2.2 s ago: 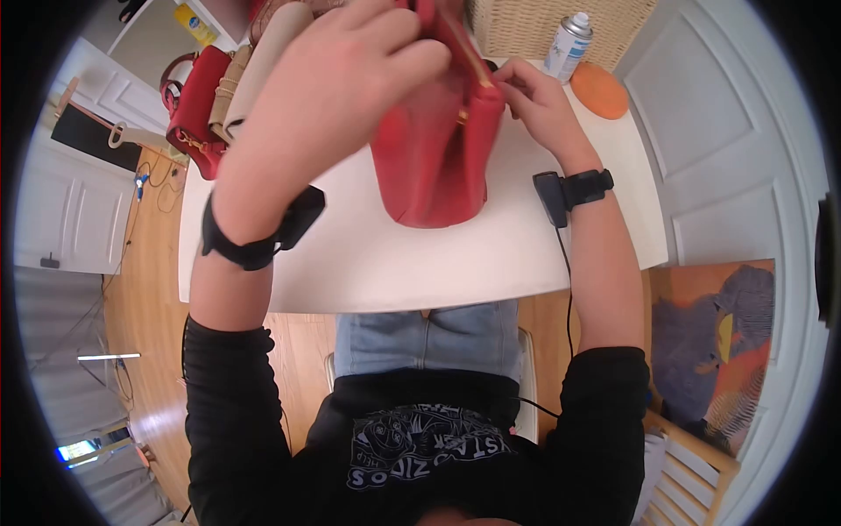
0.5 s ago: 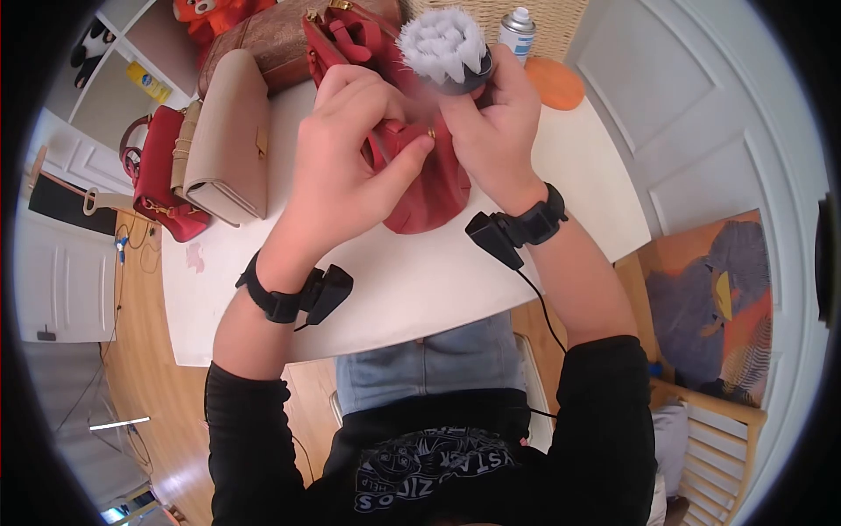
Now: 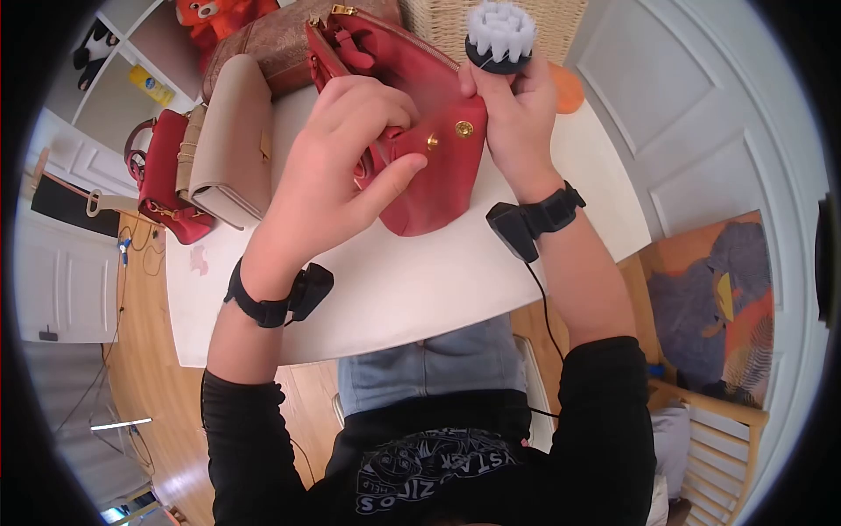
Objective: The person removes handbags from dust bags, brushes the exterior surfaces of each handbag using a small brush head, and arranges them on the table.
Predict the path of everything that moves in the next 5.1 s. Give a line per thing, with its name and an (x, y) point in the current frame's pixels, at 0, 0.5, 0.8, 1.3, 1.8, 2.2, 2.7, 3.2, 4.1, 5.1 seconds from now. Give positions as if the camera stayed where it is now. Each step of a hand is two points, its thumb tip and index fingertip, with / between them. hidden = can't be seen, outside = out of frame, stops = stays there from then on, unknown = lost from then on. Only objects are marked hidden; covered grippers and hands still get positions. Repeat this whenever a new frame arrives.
large red leather handbag: (418, 121) (410, 117) (409, 113) (401, 120) (396, 123) stops
small black brush head with white bristles: (499, 39) (507, 37) (501, 23) (500, 218) (444, 179) (456, 232) (439, 176) (457, 170) (457, 195) (485, 180)
left hand: (407, 159)/(396, 134) (406, 184)/(385, 114) (397, 186)/(384, 121) (380, 186)/(368, 110) (297, 217)/(313, 225) (300, 211)/(311, 225) (306, 212)/(317, 227) stops
right hand: (473, 59)/(479, 49) (477, 64)/(483, 50) (488, 55)/(494, 50) (527, 227)/(534, 220) (464, 214)/(454, 212) (474, 247)/(465, 248) (464, 210)/(460, 215) (492, 182)/(490, 178) (491, 194)/(491, 183) (504, 199)/(506, 192)

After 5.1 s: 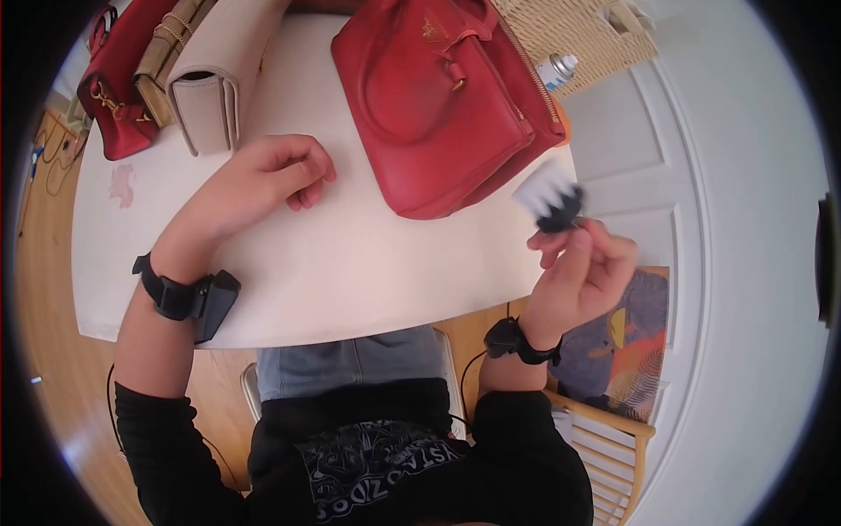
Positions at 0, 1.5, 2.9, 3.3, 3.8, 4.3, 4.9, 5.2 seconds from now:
small black brush head with white bristles: (553, 203) (576, 221) (453, 233) (485, 213) (532, 183) (477, 224) (422, 208) (396, 215)
right hand: (564, 224)/(572, 221) (573, 251)/(586, 249) (481, 242)/(489, 240) (505, 232)/(520, 230) (562, 220)/(586, 219) (500, 227)/(511, 238) (431, 223)/(431, 240) (412, 230)/(403, 232)

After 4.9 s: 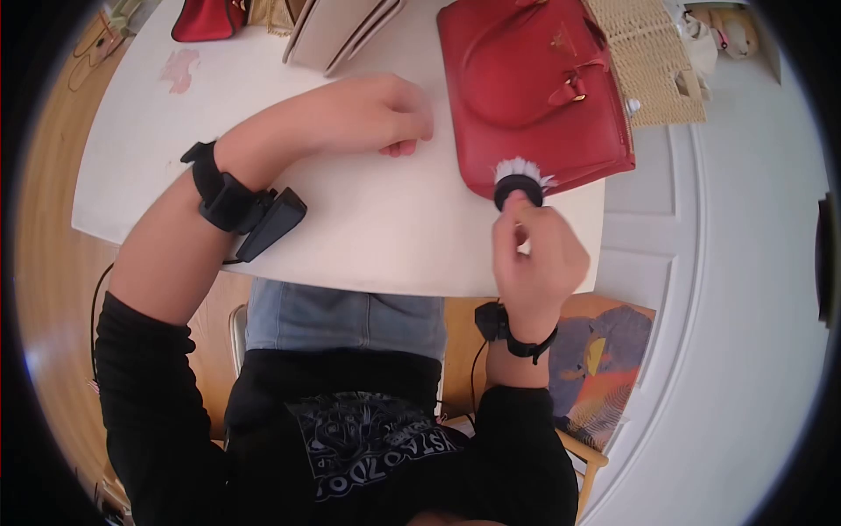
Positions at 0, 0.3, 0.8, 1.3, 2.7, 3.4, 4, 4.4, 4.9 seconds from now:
small black brush head with white bristles: (519, 185) (488, 185) (479, 164) (515, 160) (458, 128) (495, 169) (495, 166) (512, 158) (509, 157)
left hand: (422, 127)/(418, 141) (423, 125)/(417, 140) (423, 127)/(418, 142) (428, 127)/(417, 141) (426, 117)/(448, 109) (471, 150)/(481, 148) (481, 140)/(490, 138) stops
right hand: (519, 201)/(522, 216) (495, 204)/(495, 202) (479, 200)/(483, 196) (477, 205)/(486, 192) (434, 283)/(425, 271) (468, 268)/(465, 261) (460, 267)/(460, 257) stops

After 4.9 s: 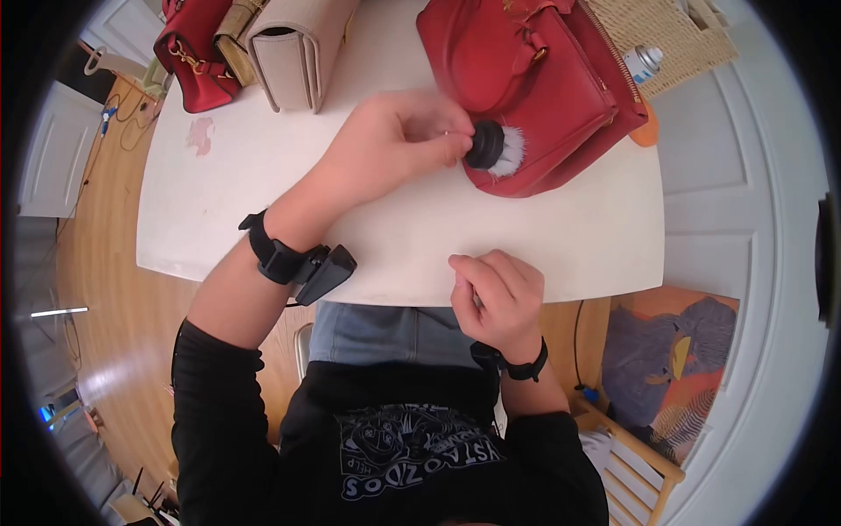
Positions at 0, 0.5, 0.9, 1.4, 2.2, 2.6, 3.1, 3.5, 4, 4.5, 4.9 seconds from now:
small black brush head with white bristles: (493, 146) (465, 170) (456, 150) (487, 106) (521, 130) (506, 73) (490, 24) outside (461, 91) (450, 64) (448, 64)
left hand: (456, 142)/(463, 132) (455, 146)/(456, 143) (441, 132)/(443, 132) (446, 105)/(452, 110) (473, 98)/(473, 99) (467, 57)/(458, 61) (462, 19)/(453, 29) (443, 4)/(436, 16) (438, 61)/(433, 72) (428, 55)/(423, 68) (428, 60)/(422, 66)
right hand: (467, 274)/(460, 262) (463, 271)/(456, 261) (463, 270)/(456, 258) (464, 270)/(456, 256) (464, 272)/(457, 262) (463, 272)/(456, 262) (464, 273)/(456, 265) (463, 274)/(456, 267) (465, 274)/(458, 270) (499, 272)/(492, 260) (649, 270)/(620, 209)

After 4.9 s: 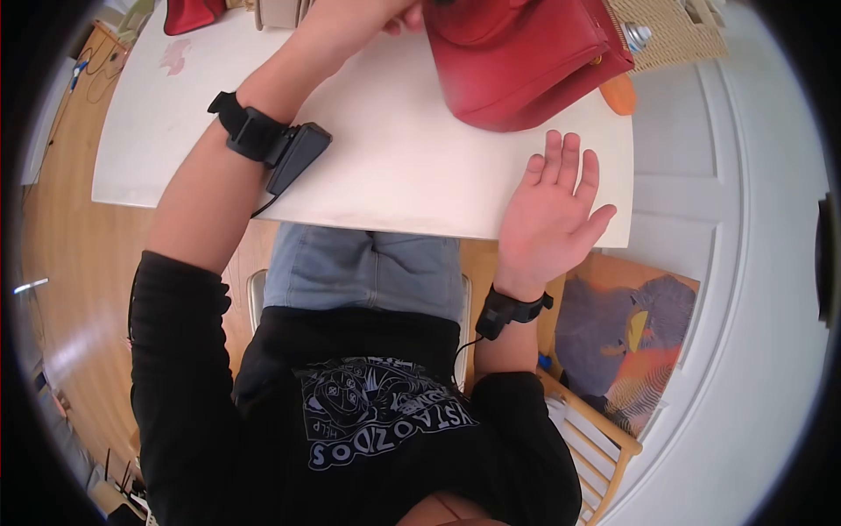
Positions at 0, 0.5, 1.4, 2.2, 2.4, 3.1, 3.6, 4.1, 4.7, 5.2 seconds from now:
large red leather handbag: (526, 46) (519, 28) (544, 50) (550, 51) (553, 51) (560, 63) stops
small black brush head with white bristles: outside outside (442, 20) (453, 16) outside outside (452, 7) outside outside (461, 12)
left hand: outside (416, 3)/(409, 10) (418, 2)/(414, 9) outside/(427, 11) outside outside outside/(431, 8) outside/(480, 7) outside (439, 11)/(429, 13)
right hand: (622, 210)/(595, 149) (522, 52)/(594, 23) (602, 111)/(654, 102) (621, 120)/(667, 109) (626, 123)/(670, 112) (640, 134)/(677, 119) (640, 135)/(677, 120) (643, 133)/(679, 120) stops

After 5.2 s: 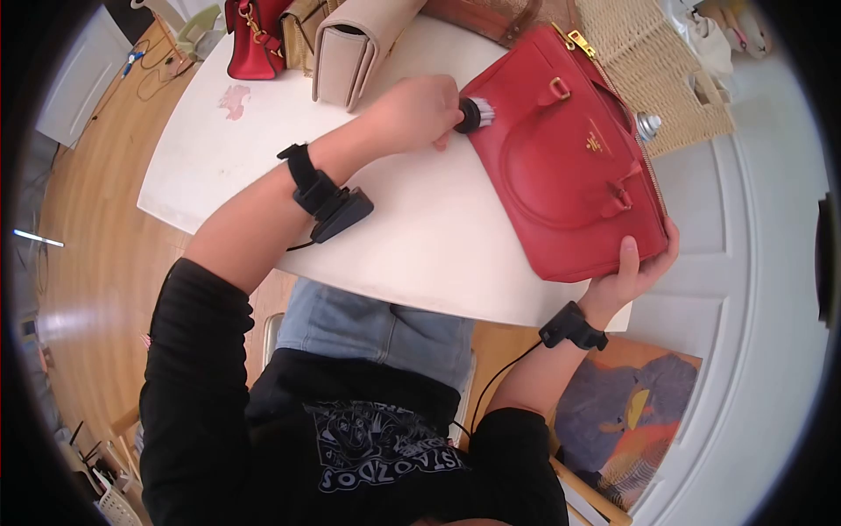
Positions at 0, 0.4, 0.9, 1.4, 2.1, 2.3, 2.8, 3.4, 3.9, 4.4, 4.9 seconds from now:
large red leather handbag: (570, 158) (586, 168) (578, 187) (577, 189) (576, 189) (575, 187) (567, 191) (550, 192) (521, 205) (534, 211) (542, 191)
small black brush head with white bristles: (473, 114) (455, 121) (452, 135) (461, 157) (459, 151) (470, 136) (464, 100) (440, 119) (427, 86) (553, 101) (550, 69)
left hand: (453, 112)/(445, 113) (435, 109)/(432, 116) (426, 119)/(429, 128) (443, 127)/(447, 134) (442, 130)/(441, 136) (441, 117)/(442, 127) (433, 98)/(437, 107) (413, 118)/(426, 123) (421, 105)/(427, 119) (554, 137)/(518, 127) (548, 90)/(531, 87)
right hand: (631, 236)/(670, 218) (662, 238)/(684, 228) (666, 253)/(676, 238) (665, 261)/(676, 243) (665, 264)/(672, 241) (665, 264)/(672, 241) (663, 257)/(673, 232) (661, 229)/(674, 206) (491, 163)/(545, 153) (500, 168)/(539, 171) (498, 187)/(536, 195)

